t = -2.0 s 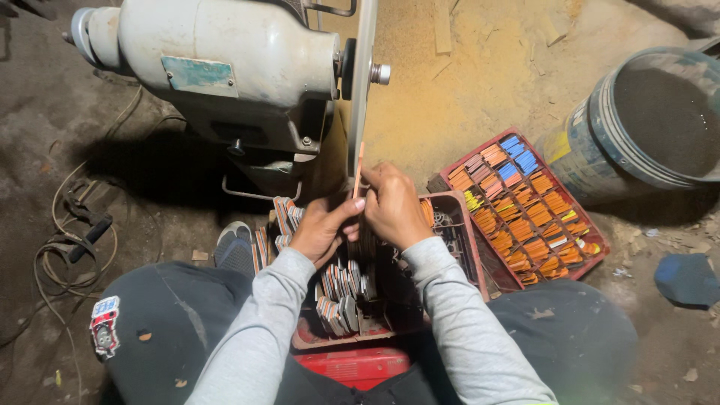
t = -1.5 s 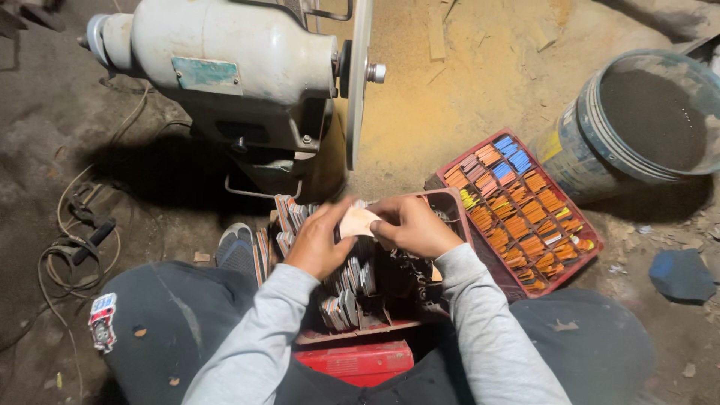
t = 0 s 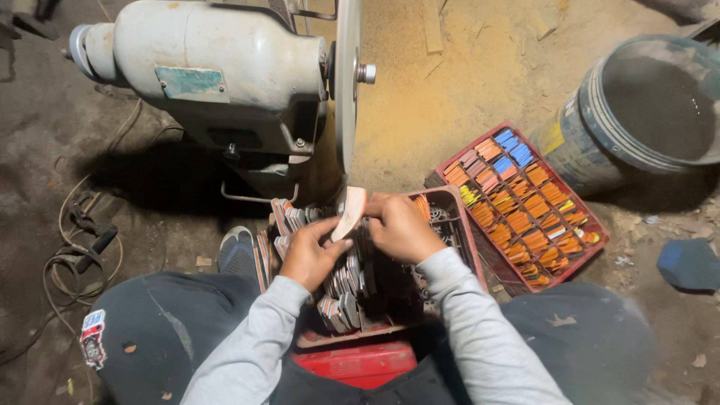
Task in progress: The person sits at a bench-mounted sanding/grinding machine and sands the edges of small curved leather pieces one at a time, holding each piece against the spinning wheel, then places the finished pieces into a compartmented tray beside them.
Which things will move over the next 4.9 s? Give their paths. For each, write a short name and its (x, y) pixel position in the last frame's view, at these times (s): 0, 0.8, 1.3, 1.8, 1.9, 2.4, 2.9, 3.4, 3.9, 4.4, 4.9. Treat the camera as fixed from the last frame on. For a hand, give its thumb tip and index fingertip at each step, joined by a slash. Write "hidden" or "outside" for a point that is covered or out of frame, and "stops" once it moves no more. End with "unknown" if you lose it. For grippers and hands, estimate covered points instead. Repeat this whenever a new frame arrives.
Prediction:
curved orange and cream leather piece: (351, 211) (376, 234) (432, 245) (432, 255) (421, 243) (447, 256) stops
curved brown and pink leather piece: hidden hidden (390, 272) (390, 272) (390, 272) (382, 261) (367, 196) (353, 158) (353, 166) (361, 192) (353, 151)
left hand: (348, 243)/(344, 219) (369, 246)/(370, 224) (369, 234)/(366, 219) (364, 244)/(361, 230) (364, 245)/(361, 231) (367, 242)/(364, 228) (370, 233)/(368, 205) (359, 194)/(356, 186) (357, 200)/(358, 193) (367, 226)/(359, 207) (359, 186)/(358, 180)
right hand: (375, 221)/(353, 212) (401, 239)/(388, 215) (441, 241)/(447, 231) (444, 250)/(450, 240) (427, 249)/(429, 234) (390, 277)/(395, 251) (369, 215)/(375, 176) (366, 175)/(358, 145) (368, 182)/(355, 154) (382, 193)/(368, 171) (370, 170)/(356, 129)

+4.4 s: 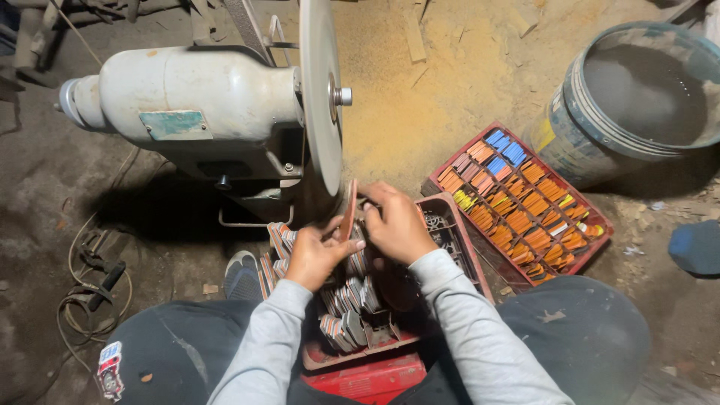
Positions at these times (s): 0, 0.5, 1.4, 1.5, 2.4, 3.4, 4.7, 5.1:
curved brown and pink leather piece: (350, 210) (338, 171) (347, 220) (348, 208) (339, 182) (359, 225) (350, 218) (340, 187)
left hand: (362, 242)/(353, 224) (350, 204)/(349, 197) (351, 257)/(335, 230) (358, 243)/(352, 222) (353, 218)/(349, 205) (361, 240)/(349, 215) (349, 243)/(337, 234) (353, 213)/(353, 219)
right hand: (372, 208)/(357, 188) (358, 187)/(341, 149) (373, 216)/(361, 197) (367, 214)/(352, 186) (362, 201)/(342, 165) (378, 215)/(376, 203) (364, 222)/(366, 222) (365, 206)/(347, 179)

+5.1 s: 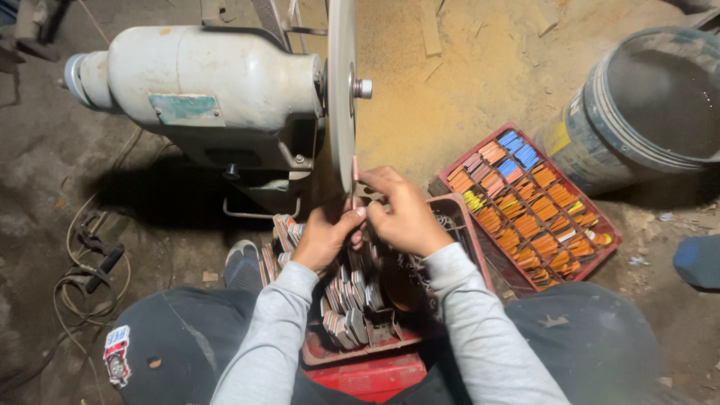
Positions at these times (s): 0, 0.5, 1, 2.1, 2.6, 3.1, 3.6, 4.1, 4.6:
curved brown and pink leather piece: (354, 183) (352, 177) (362, 213) (350, 209) (355, 182) (353, 185) (352, 225) (362, 193) (354, 174)
left hand: (364, 210)/(363, 216) (359, 203)/(360, 209) (358, 239)/(351, 226) (363, 234)/(362, 239) (361, 209)/(360, 213) (358, 211)/(357, 217) (336, 245)/(327, 227) (370, 221)/(376, 219) (359, 205)/(360, 209)
right hand: (377, 204)/(361, 175) (372, 195)/(354, 169) (389, 215)/(370, 208) (371, 217)/(358, 202) (376, 192)/(360, 176) (371, 194)/(355, 178) (391, 231)/(375, 229) (385, 203)/(369, 187) (377, 191)/(357, 172)

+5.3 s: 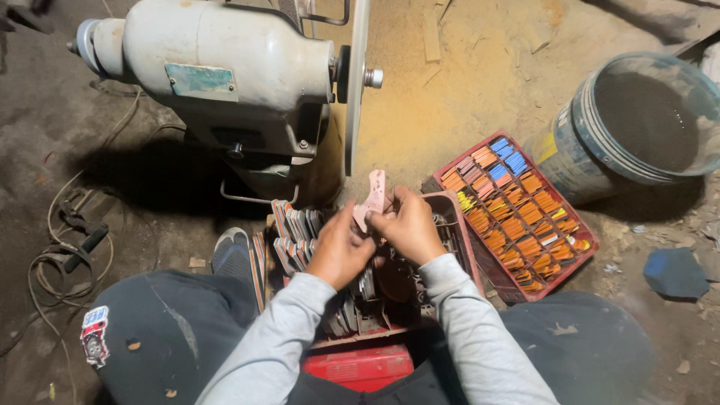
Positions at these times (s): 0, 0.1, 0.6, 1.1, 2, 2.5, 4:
curved brown and pink leather piece: (372, 198) (370, 198) (357, 159) (353, 193) (362, 189) (354, 209) (429, 253)
curved brown and pink leather piece: (392, 278) (392, 278) (392, 278) (392, 278) hidden hidden (408, 284)
left hand: (368, 242)/(353, 202) (361, 232)/(354, 201) (364, 190)/(361, 192) (360, 228)/(362, 213) (369, 222)/(369, 202) (362, 242)/(347, 211) (386, 284)/(396, 271)
right hand: (368, 216)/(380, 205) (364, 213)/(378, 200) (373, 181)/(359, 149) (371, 213)/(357, 190) (381, 196)/(369, 174) (381, 206)/(363, 190) (432, 243)/(437, 232)

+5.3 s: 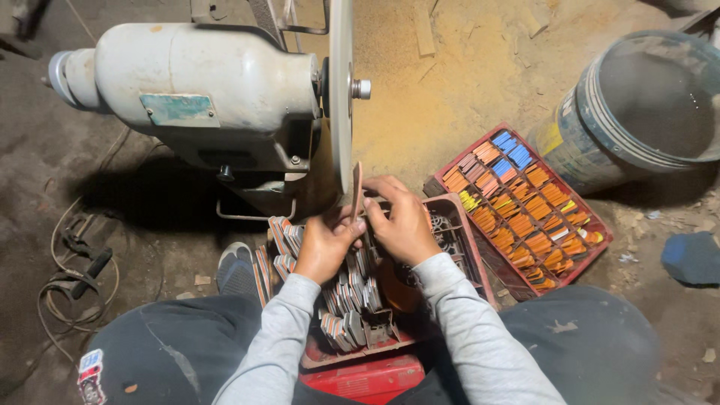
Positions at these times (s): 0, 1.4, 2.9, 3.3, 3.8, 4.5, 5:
curved brown and pink leather piece: (357, 194) (349, 191) (350, 171) (348, 217) (350, 179) (348, 215) (355, 193)
left hand: (364, 222)/(363, 203) (357, 220)/(356, 204) (354, 204)/(354, 206) (352, 248)/(342, 225) (356, 210)/(356, 207) (358, 249)/(360, 231) (359, 224)/(360, 208)
right hand: (371, 202)/(365, 184) (368, 204)/(355, 179) (358, 194)/(348, 164) (364, 233)/(354, 223) (364, 198)/(353, 169) (359, 230)/(348, 213) (371, 203)/(360, 184)

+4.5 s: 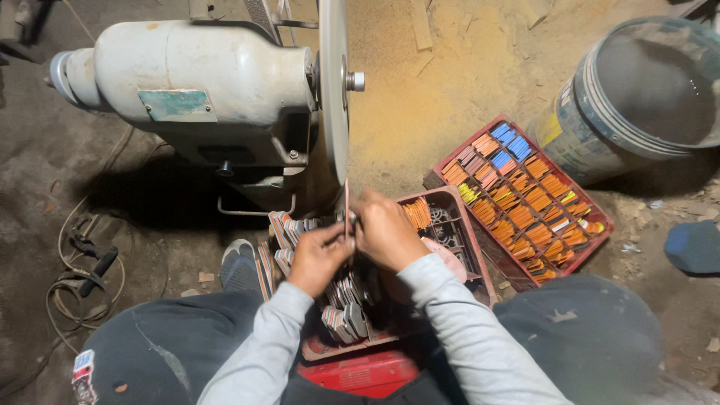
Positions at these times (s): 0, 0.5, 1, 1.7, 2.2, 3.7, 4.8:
curved brown and pink leather piece: (347, 208) (353, 186) (346, 178) (362, 223) (346, 169) (347, 198) (348, 166)
left hand: (357, 241)/(359, 224) (358, 217)/(358, 201) (352, 213)/(350, 205) (373, 243)/(353, 209) (351, 196)/(353, 198) (353, 225)/(354, 226) (353, 196)/(351, 193)
right hand: (358, 223)/(346, 206) (368, 195)/(357, 176) (363, 190)/(349, 166) (382, 210)/(378, 198) (370, 184)/(351, 159) (371, 206)/(352, 193) (372, 181)/(352, 163)

